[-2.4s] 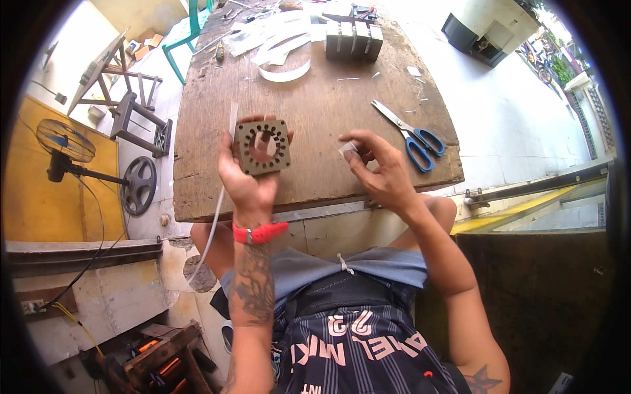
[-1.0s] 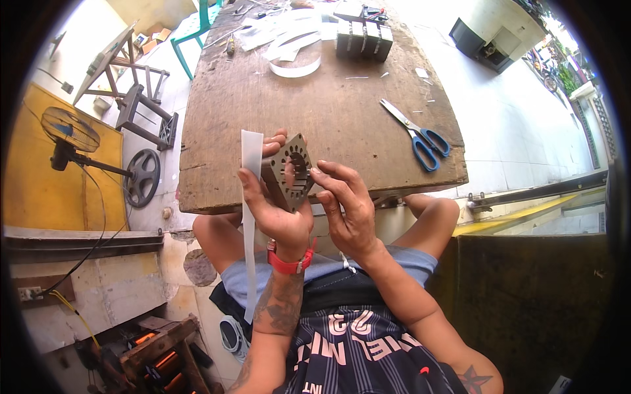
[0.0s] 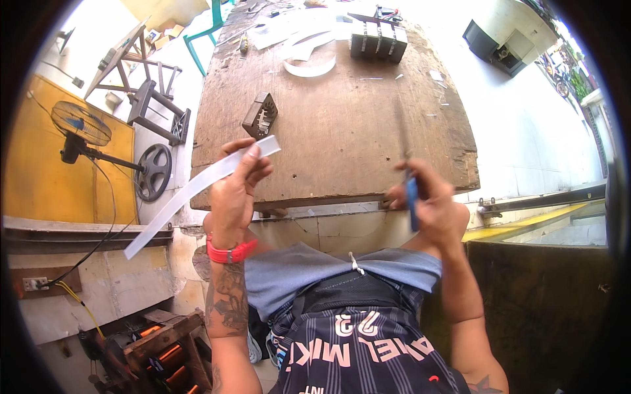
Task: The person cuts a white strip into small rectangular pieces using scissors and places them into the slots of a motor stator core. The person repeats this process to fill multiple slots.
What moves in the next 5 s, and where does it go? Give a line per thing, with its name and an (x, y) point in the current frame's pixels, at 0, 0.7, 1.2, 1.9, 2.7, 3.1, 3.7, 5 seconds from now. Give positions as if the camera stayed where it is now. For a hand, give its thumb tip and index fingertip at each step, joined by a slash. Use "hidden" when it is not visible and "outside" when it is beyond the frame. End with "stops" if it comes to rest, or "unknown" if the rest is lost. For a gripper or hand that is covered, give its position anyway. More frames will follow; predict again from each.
blue-handled scissors: (409, 177) (334, 212) (331, 212) (333, 212) (334, 214) (333, 214) (337, 213) (332, 217)
long white insulation strip: (197, 185) (227, 192) (221, 196) (225, 191) (224, 197) (223, 199) (214, 204) (218, 205)
left hand: (247, 150)/(245, 139) (293, 162)/(291, 152) (294, 165)/(292, 154) (283, 162)/(280, 155) unknown
right hand: (389, 191)/(396, 166) (317, 228)/(324, 209) (315, 227)/(322, 213) (318, 230)/(326, 214) (315, 229)/(322, 217) (314, 229)/(322, 217) (318, 231)/(326, 215) (314, 234)/(323, 217)

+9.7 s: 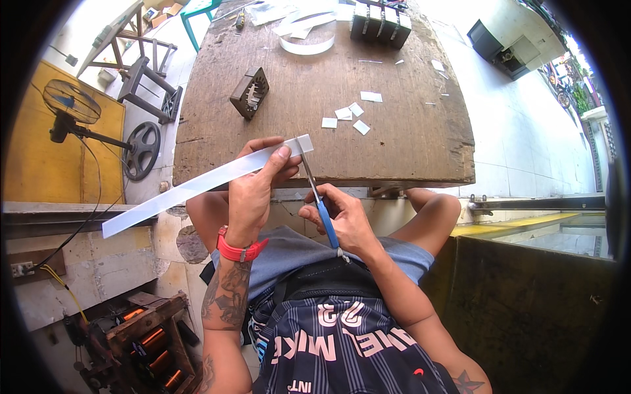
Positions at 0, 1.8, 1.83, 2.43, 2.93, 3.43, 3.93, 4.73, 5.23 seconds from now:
long white insulation strip: (205, 182) (208, 184) (209, 183) (203, 182) (214, 176) (205, 177) (219, 175) stops

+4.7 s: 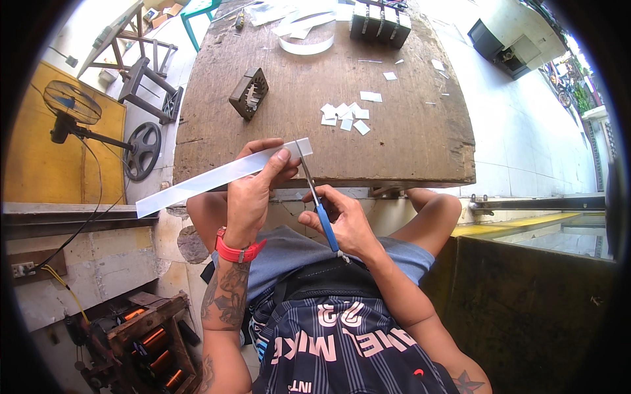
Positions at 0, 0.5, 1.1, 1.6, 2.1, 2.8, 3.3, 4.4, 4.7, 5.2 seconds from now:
long white insulation strip: (223, 174) (223, 175) (226, 174) (216, 178) (231, 172) (222, 170) (235, 171) (240, 170) stops
left hand: (281, 153)/(277, 141) (283, 152)/(279, 141) (280, 152)/(275, 140) (274, 151)/(271, 140) (280, 152)/(277, 142) (268, 146)/(268, 139) (280, 150)/(275, 142) (279, 152)/(274, 142) (280, 153)/(276, 142) (271, 149)/(268, 141)

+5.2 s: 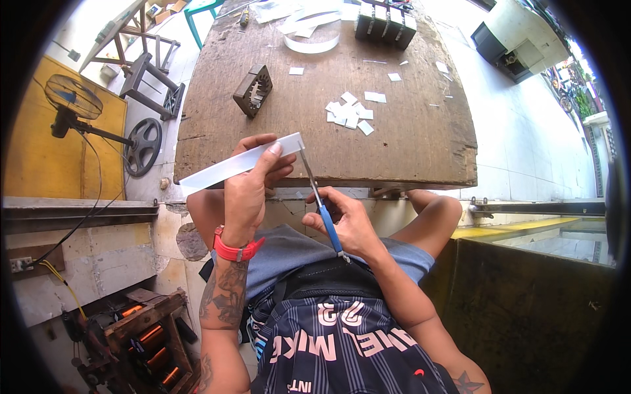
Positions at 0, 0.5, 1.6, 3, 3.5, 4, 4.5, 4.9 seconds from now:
long white insulation strip: (241, 164) (250, 165) (256, 162) (260, 159) (255, 162) (264, 156) stops

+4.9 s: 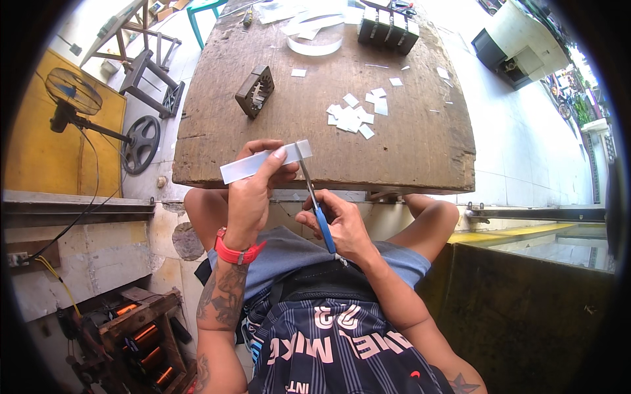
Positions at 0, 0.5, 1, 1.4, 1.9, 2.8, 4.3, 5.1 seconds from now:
long white insulation strip: (264, 161) (269, 157) (265, 157) (273, 154) (270, 157) (276, 155) (269, 151) (280, 153)
right hand: (295, 218)/(305, 211) (299, 215)/(305, 207) (299, 211)/(306, 204) stops

